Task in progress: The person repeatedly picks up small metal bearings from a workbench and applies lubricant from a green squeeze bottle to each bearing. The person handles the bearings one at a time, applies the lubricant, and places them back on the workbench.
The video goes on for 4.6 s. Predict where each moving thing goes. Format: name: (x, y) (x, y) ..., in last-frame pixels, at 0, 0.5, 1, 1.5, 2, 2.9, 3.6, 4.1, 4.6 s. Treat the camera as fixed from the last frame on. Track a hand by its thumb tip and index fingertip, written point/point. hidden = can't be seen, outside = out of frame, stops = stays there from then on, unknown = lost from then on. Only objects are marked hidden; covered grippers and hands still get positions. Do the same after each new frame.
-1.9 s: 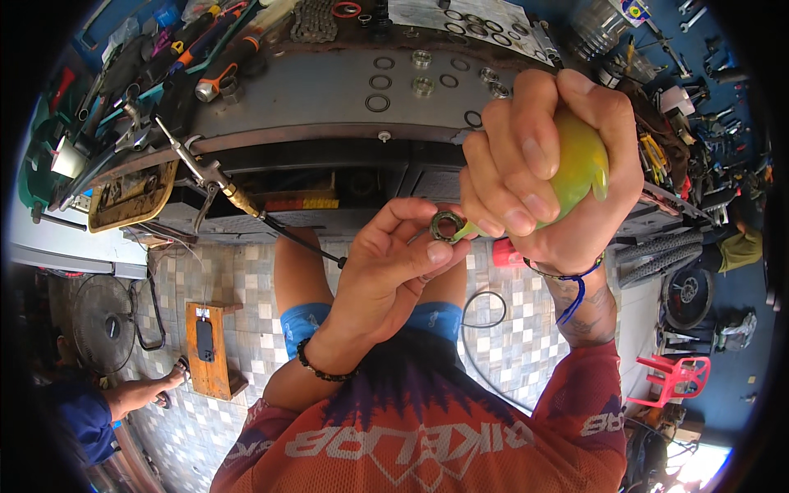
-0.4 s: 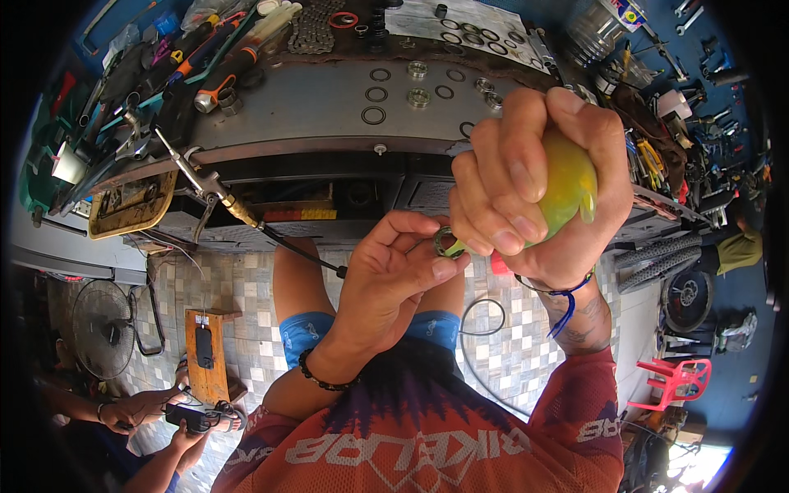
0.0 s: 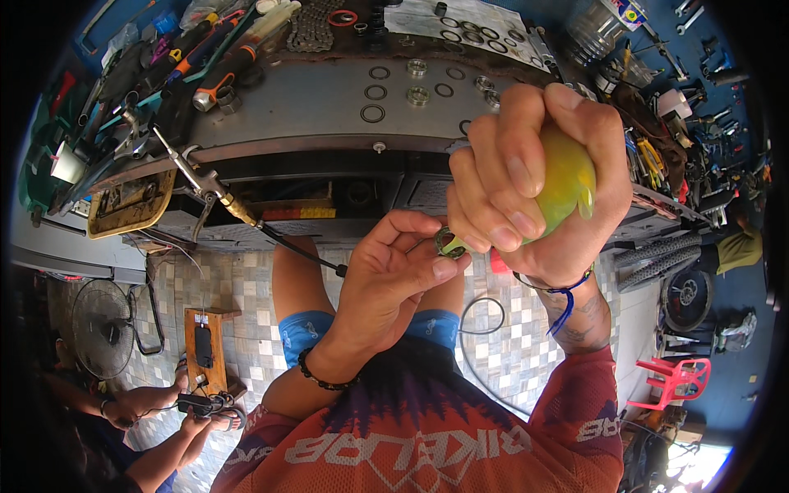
green squeeze bottle: (551, 185) (553, 185) (591, 239) (553, 324) (554, 313) (504, 299) (445, 271) (447, 275) (457, 276)
small metal bearing: (450, 243) (452, 246) (396, 247) (415, 111) stops
left hand: (447, 268)/(435, 227) (450, 271)/(439, 228) (395, 274)/(392, 211) (410, 129)/(417, 99) (387, 92)/(410, 86) (427, 268)/(443, 258) (433, 294)/(419, 262) (445, 296)/(439, 265) (450, 284)/(444, 266)
right hand: (567, 82)/(540, 177) (569, 81)/(541, 176) (626, 197)/(615, 226) (580, 311)/(570, 317) (578, 298)/(570, 307) (532, 272)/(520, 288) (481, 242)/(448, 247) (472, 245)/(446, 241) (467, 273)/(466, 256)

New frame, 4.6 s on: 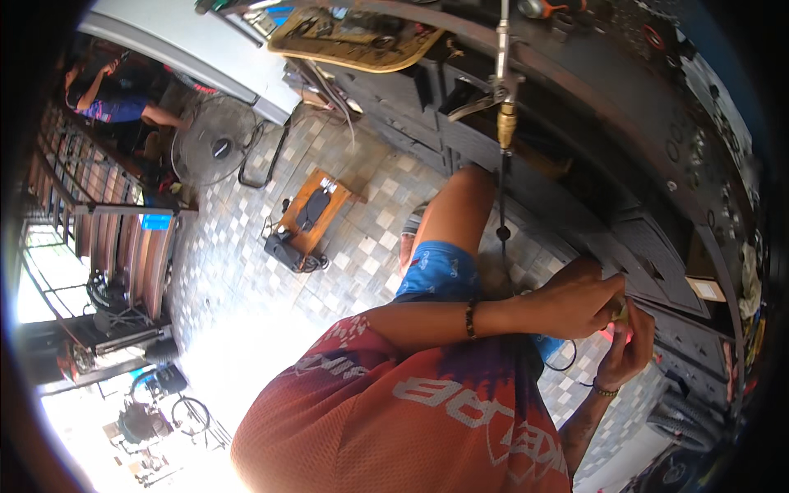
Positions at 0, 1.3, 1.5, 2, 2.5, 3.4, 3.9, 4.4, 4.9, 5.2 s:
green squeeze bottle: (615, 313) hidden hidden hidden (598, 278) (580, 289) (593, 297) stops
left hand: (607, 316)/(611, 297) (605, 276)/(596, 277) (608, 275)/(596, 274) (606, 283)/(597, 278) (600, 273)/(595, 274) (597, 264)/(607, 259) (610, 278)/(619, 268) (609, 286)/(608, 269) (602, 292)/(609, 274) (603, 280)/(591, 284)
right hand: (624, 318)/(630, 302) (614, 282)/(621, 276) (612, 283)/(618, 276) (616, 286)/(621, 281) (601, 286)/(612, 279) (602, 338)/(608, 306) (630, 339)/(626, 331) (598, 309)/(612, 285) (607, 299)/(618, 287) (604, 294)/(614, 286)

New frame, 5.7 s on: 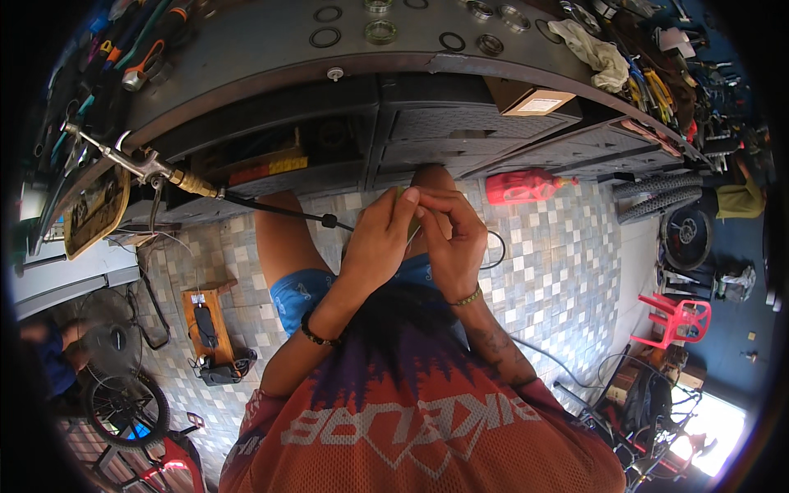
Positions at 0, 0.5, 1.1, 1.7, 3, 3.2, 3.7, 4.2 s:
green squeeze bottle: (411, 219) (478, 222) (525, 246) (656, 174) (473, 189) (464, 204) (474, 209) (465, 211)
small metal bearing: (489, 44) (489, 44) (489, 44) (489, 44) (377, 234) (371, 254) (371, 260) (373, 263)
left hand: (411, 193)/(410, 211) (482, 233)/(473, 211) (554, 241)/(577, 250) (506, 23)/(504, 11) (357, 235)/(373, 238) (345, 255)/(370, 246) (339, 264)/(379, 235) (339, 264)/(380, 236)
right hand: (423, 210)/(422, 198) (511, 188)/(439, 159) (546, 223)/(494, 217) (708, 154)/(690, 184) (509, 122)/(486, 182) (506, 132)/(475, 206) (516, 106)/(478, 219) (491, 97)/(469, 212)

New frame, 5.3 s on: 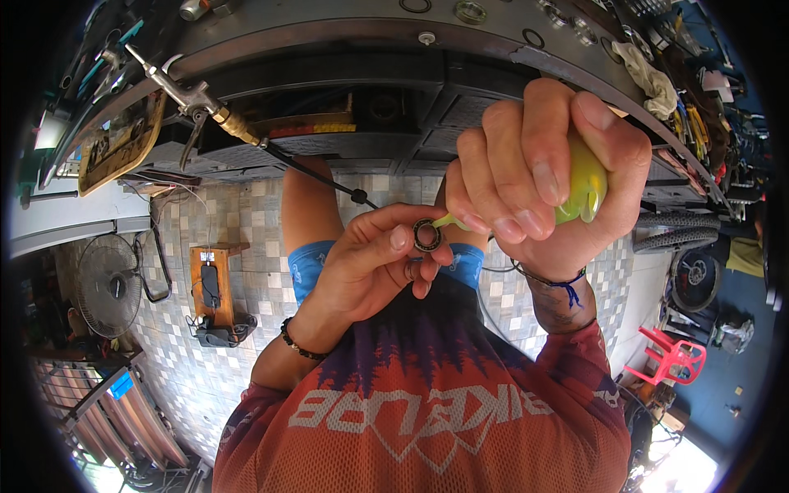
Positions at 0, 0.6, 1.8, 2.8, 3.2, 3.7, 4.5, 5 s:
small metal bearing: (427, 235) (428, 231) (430, 226) (432, 221) (432, 219) stops
left hand: (394, 230)/(437, 212) (396, 221)/(438, 203) (399, 221)/(440, 203) (403, 219)/(441, 198) (406, 220)/(439, 194) (411, 222)/(439, 194) (417, 229)/(434, 191) (420, 233)/(433, 190)
right hand: (592, 96)/(560, 187) (592, 97)/(562, 186) (594, 95)/(559, 179) (595, 96)/(561, 179) (589, 95)/(563, 178) (593, 96)/(568, 178) stops

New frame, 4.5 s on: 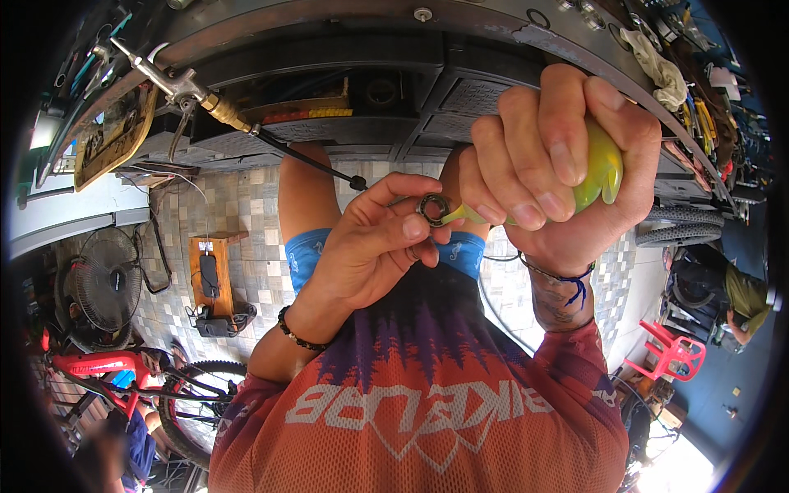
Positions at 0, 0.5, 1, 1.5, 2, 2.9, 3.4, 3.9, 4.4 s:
small metal bearing: (434, 210) (436, 208) (437, 208) (438, 207) (438, 210) (445, 218) stops
right hand: (609, 79)/(583, 167) (615, 81)/(586, 170) (614, 82)/(584, 170) (610, 83)/(582, 170) (609, 84)/(587, 170) (626, 81)/(601, 158) stops

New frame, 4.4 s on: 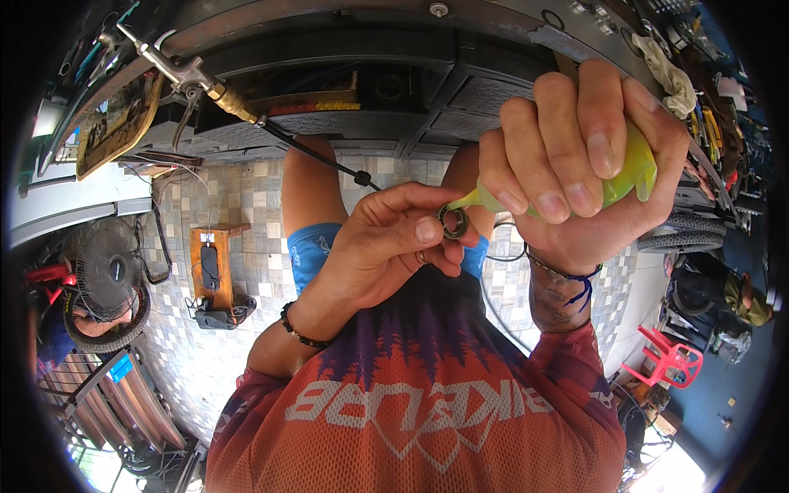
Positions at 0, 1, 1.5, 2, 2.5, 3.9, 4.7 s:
green squeeze bottle: (589, 176) (594, 181) (596, 183) (603, 191) (613, 195) (600, 271) (595, 266)
small metal bearing: (452, 222) (454, 225) (454, 228) (451, 232) (447, 231) (590, 27) (566, 27)
left hand: (419, 221)/(452, 190) (418, 221)/(454, 195) (419, 217)/(459, 202) (417, 224)/(451, 205) (413, 222)/(446, 206) (593, 42)/(583, 20) outside
right hand: (642, 90)/(619, 165) (637, 65)/(616, 158) (636, 68)/(618, 161) (635, 78)/(620, 178) (630, 67)/(610, 191) (626, 266)/(617, 273) (624, 259)/(614, 266)

